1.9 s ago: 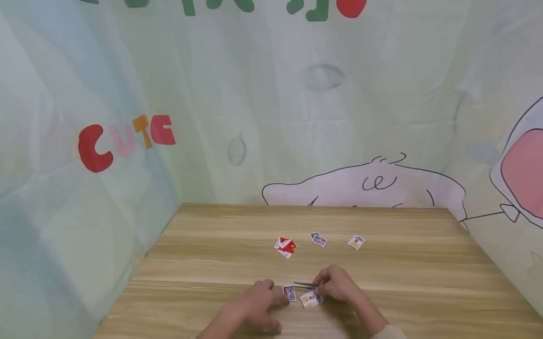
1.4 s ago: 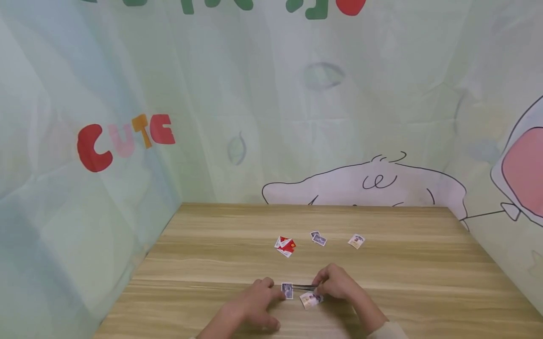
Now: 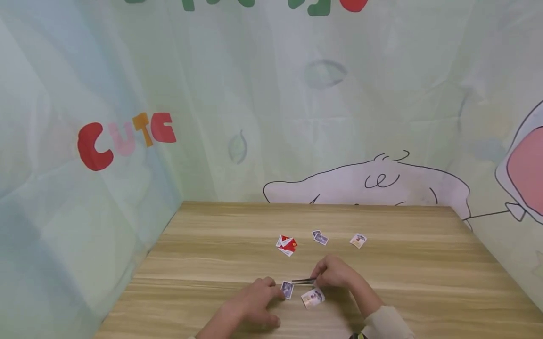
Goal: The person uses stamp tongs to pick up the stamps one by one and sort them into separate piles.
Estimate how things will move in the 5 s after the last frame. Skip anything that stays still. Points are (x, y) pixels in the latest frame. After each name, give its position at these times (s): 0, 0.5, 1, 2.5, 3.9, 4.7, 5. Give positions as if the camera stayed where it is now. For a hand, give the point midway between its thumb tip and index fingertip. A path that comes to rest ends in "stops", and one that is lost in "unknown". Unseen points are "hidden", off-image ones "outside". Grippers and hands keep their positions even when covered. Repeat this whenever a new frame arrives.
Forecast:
metal stamp tongs: (307, 281) (307, 284) (307, 282) (324, 281) (336, 259) (335, 249) (334, 248)
dark purple stamp: (287, 290) (287, 290) (288, 289) (302, 277) (318, 251) (318, 241) (317, 241)
left hand: (273, 307) (273, 308) (272, 307) (284, 302) (300, 300) (298, 308) (298, 309)
right hand: (303, 280) (303, 283) (304, 283) (319, 284) (332, 261) (329, 251) (328, 251)

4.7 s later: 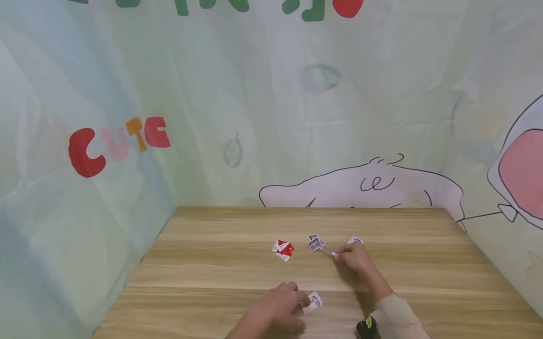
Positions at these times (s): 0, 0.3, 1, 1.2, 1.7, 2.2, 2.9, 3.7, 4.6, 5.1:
metal stamp tongs: (332, 252) (331, 252) (331, 251) (332, 252) (338, 259) (336, 270) (336, 287) (332, 292) (330, 292) (333, 286)
peach and purple stamp: (312, 302) (312, 302) (312, 302) (312, 302) (312, 302) (311, 300) (310, 299) (311, 297) (311, 295) (311, 285)
right hand: (326, 255) (325, 255) (324, 255) (327, 257) (332, 264) (332, 273) (333, 288) (329, 292) (327, 292) (329, 287)

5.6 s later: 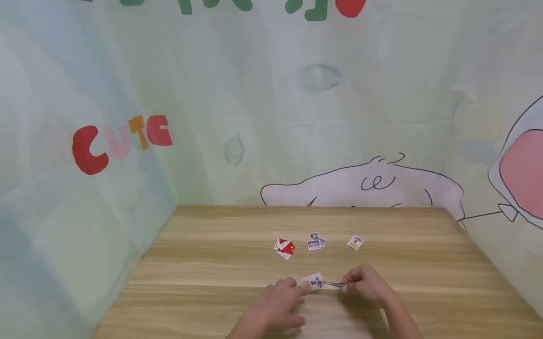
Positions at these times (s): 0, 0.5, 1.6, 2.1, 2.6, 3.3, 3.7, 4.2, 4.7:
metal stamp tongs: (335, 283) (339, 286) (357, 277) (363, 270) (367, 262) (372, 254) (372, 255) (374, 260) (377, 265)
peach and purple stamp: (313, 282) (316, 282) (335, 268) (342, 261) (348, 251) (354, 244) stops
left hand: (296, 303) (300, 301) (311, 289) (314, 285) (318, 282) (324, 281) (323, 281) (312, 280) (304, 281)
right hand: (331, 285) (335, 288) (352, 280) (359, 274) (364, 267) (367, 259) (365, 261) (370, 266) (373, 270)

